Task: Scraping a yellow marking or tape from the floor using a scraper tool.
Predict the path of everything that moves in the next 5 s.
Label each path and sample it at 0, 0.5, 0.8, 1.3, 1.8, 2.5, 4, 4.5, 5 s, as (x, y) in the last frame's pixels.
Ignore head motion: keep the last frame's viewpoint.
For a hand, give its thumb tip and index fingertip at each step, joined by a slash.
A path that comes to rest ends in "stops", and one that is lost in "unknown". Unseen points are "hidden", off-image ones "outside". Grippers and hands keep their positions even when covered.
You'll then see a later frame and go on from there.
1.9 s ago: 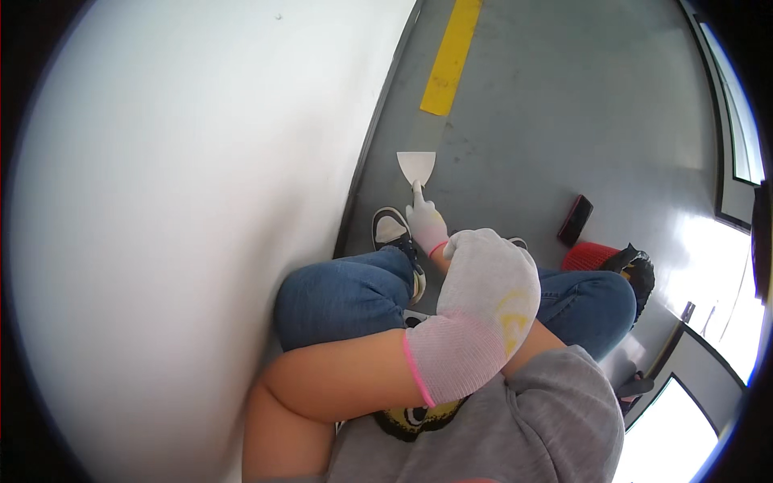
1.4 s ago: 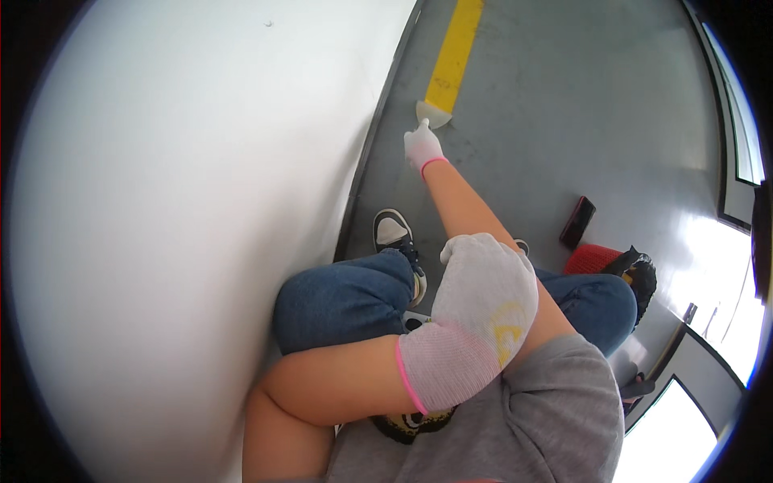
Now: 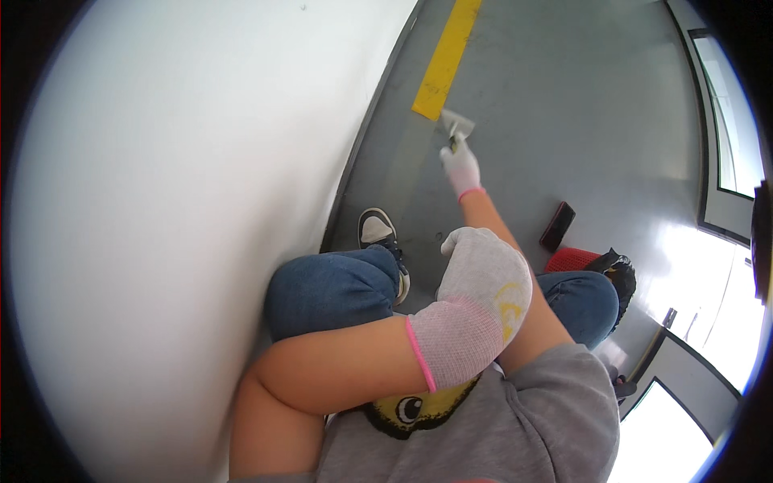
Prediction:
metal scraper with black and yellow handle: (455, 129) (428, 145) (430, 125) (428, 166) (440, 142) (445, 134) (449, 128) (421, 133) (449, 97)
left hand: (482, 289)/(480, 269) (483, 287)/(473, 274) (483, 301)/(483, 279) (473, 272)/(463, 254) (484, 293)/(487, 269) (483, 294)/(481, 272) (487, 287)/(485, 265) (481, 277)/(472, 255) (481, 276)/(476, 253)
right hand: (445, 152)/(458, 133) (424, 171)/(430, 151) (424, 145)/(430, 131) (412, 194)/(424, 174) (437, 164)/(445, 146) (444, 154)/(448, 138) (442, 146)/(445, 133) (413, 159)/(422, 141) (439, 118)/(440, 111)

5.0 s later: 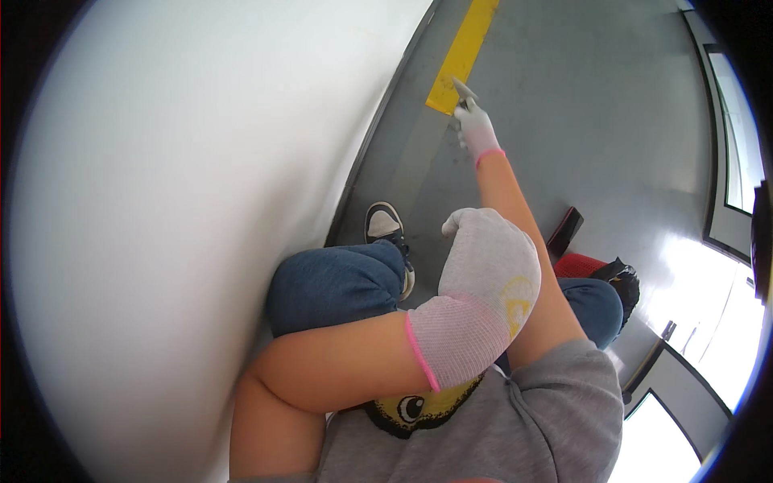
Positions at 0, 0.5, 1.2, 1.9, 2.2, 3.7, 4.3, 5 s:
metal scraper with black and yellow handle: (465, 95) (440, 141) (429, 161) (473, 103) (442, 161) (468, 129) (455, 141) (470, 129)
left hand: (492, 285)/(489, 261) (482, 283)/(481, 262) (486, 280)/(487, 263) (490, 294)/(492, 269) (481, 269)/(469, 246) (494, 299)/(493, 275) (489, 289)/(486, 263) (497, 308)/(501, 277)
right hand: (454, 116)/(456, 109) (434, 165)/(443, 147) (426, 183)/(437, 164) (460, 120)/(464, 114) (431, 188)/(446, 168) (469, 157)/(470, 141) (452, 166)/(458, 151) (468, 148)/(470, 135)

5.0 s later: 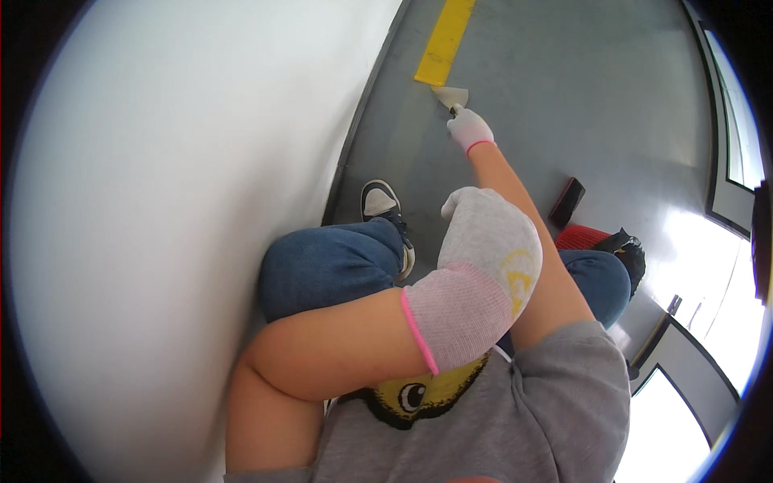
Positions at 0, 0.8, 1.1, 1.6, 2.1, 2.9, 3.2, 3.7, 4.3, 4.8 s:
metal scraper with black and yellow handle: (452, 101) (422, 95) (457, 101) (409, 103) (429, 114) (453, 83) (413, 142) (430, 104) (437, 97) (405, 130)
left hand: (490, 280)/(492, 247) (490, 255)/(471, 247) (472, 263)/(443, 263) (489, 272)/(475, 241) (481, 275)/(455, 257) (476, 261)/(472, 239) (479, 258)/(477, 233) (481, 258)/(486, 237) (491, 264)/(489, 236) (472, 279)/(473, 254)
right hand: (452, 120)/(452, 107) (424, 111)/(427, 103) (438, 124)/(440, 112) (402, 122)/(413, 111) (422, 137)/(430, 124) (439, 99)/(443, 90) (410, 166)/(421, 147) (428, 128)/(435, 113) (433, 113)/(437, 105) (404, 153)/(415, 137)

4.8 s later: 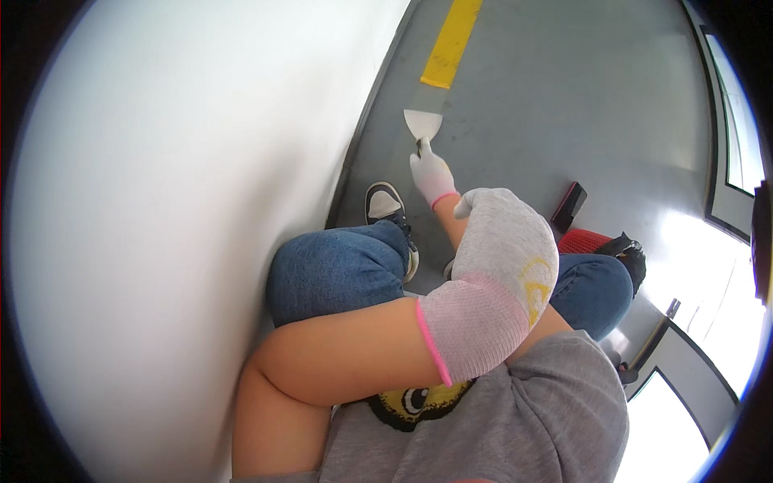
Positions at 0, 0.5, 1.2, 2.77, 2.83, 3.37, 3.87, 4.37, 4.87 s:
metal scraper with black and yellow handle: (423, 132) (456, 79) (449, 98) (439, 139) (445, 132) (451, 102) (460, 93) (495, 108) (524, 122)
left hand: (494, 283)/(495, 259) (498, 277)/(499, 254) (506, 272)/(500, 246) (482, 269)/(473, 253) (485, 262)/(480, 241) (503, 274)/(500, 251) (492, 267)/(496, 246) (523, 220)/(508, 215) (521, 137)/(506, 107)
right hand: (421, 155)/(432, 140) (455, 84)/(451, 87) (435, 113)/(441, 109) (439, 165)/(446, 147) (442, 157)/(448, 142) (456, 121)/(453, 113) (433, 106)/(433, 105) (506, 115)/(502, 103) (493, 207)/(531, 161)

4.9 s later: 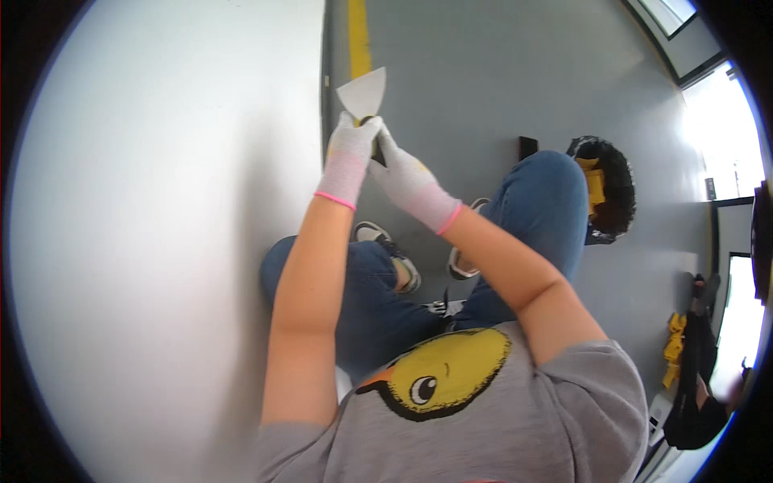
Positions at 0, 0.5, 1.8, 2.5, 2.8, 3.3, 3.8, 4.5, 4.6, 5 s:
metal scraper with black and yellow handle: (365, 109) (345, 118) (354, 122) (370, 148) (373, 153) (361, 148) (358, 120) (371, 104) (374, 94) (369, 85)
white box device with buttons and black strap: (444, 309) (444, 309) (444, 309) (444, 309) (456, 291) (452, 289) (452, 299) (479, 351) (480, 346) (476, 311)
left hand: (373, 117)/(365, 110) (355, 115)/(361, 116) (353, 129)/(351, 130) (388, 123)/(388, 127) (380, 126)/(381, 127) (371, 128)/(373, 130) (363, 119)/(364, 120) (372, 101)/(375, 103) (371, 95)/(375, 97) (369, 83)/(373, 85)
right hand: (371, 159)/(385, 124) (630, 173)/(617, 158) (516, 234)/(503, 241) (458, 203)/(459, 205) (444, 289)/(450, 289) (443, 286)/(448, 288) (460, 298)/(462, 296) (477, 352)/(479, 352) (475, 348)/(477, 350) (469, 318)/(472, 320)

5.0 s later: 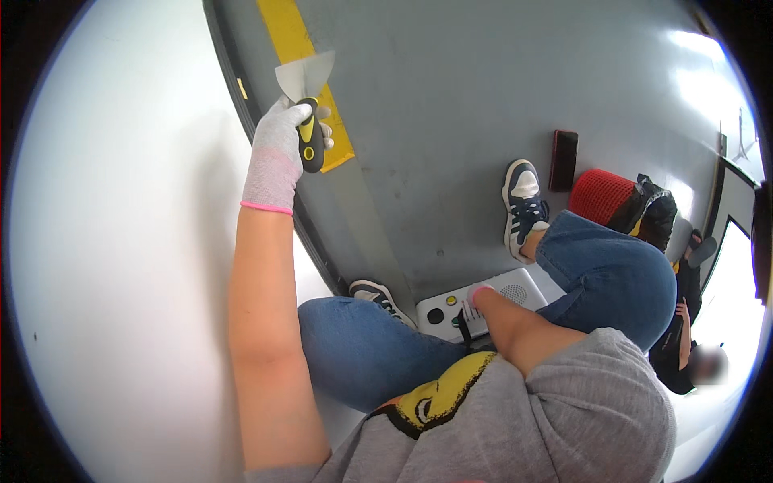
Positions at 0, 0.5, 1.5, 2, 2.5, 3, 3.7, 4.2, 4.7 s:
metal scraper with black and yellow handle: (307, 101) (310, 95) (346, 196) (410, 166) (377, 190) (362, 173) (370, 145) (369, 174) (369, 167)
white box device with buttons and black strap: (481, 308) (457, 292) (449, 301) stops
left hand: (305, 105)/(313, 93) (308, 97)/(318, 92) (364, 225)/(284, 191) (241, 332)/(143, 188) outside (159, 451)/(147, 446) (162, 449)/(144, 447) (152, 446)/(128, 454) (151, 452)/(126, 462)
right hand: (474, 302)/(475, 300) (455, 277)/(455, 277) (352, 207)/(333, 213) (410, 176)/(406, 175) (379, 201)/(376, 201) (368, 185)/(366, 188) (370, 157)/(369, 164) (371, 189)/(376, 194) (367, 180)/(369, 188)

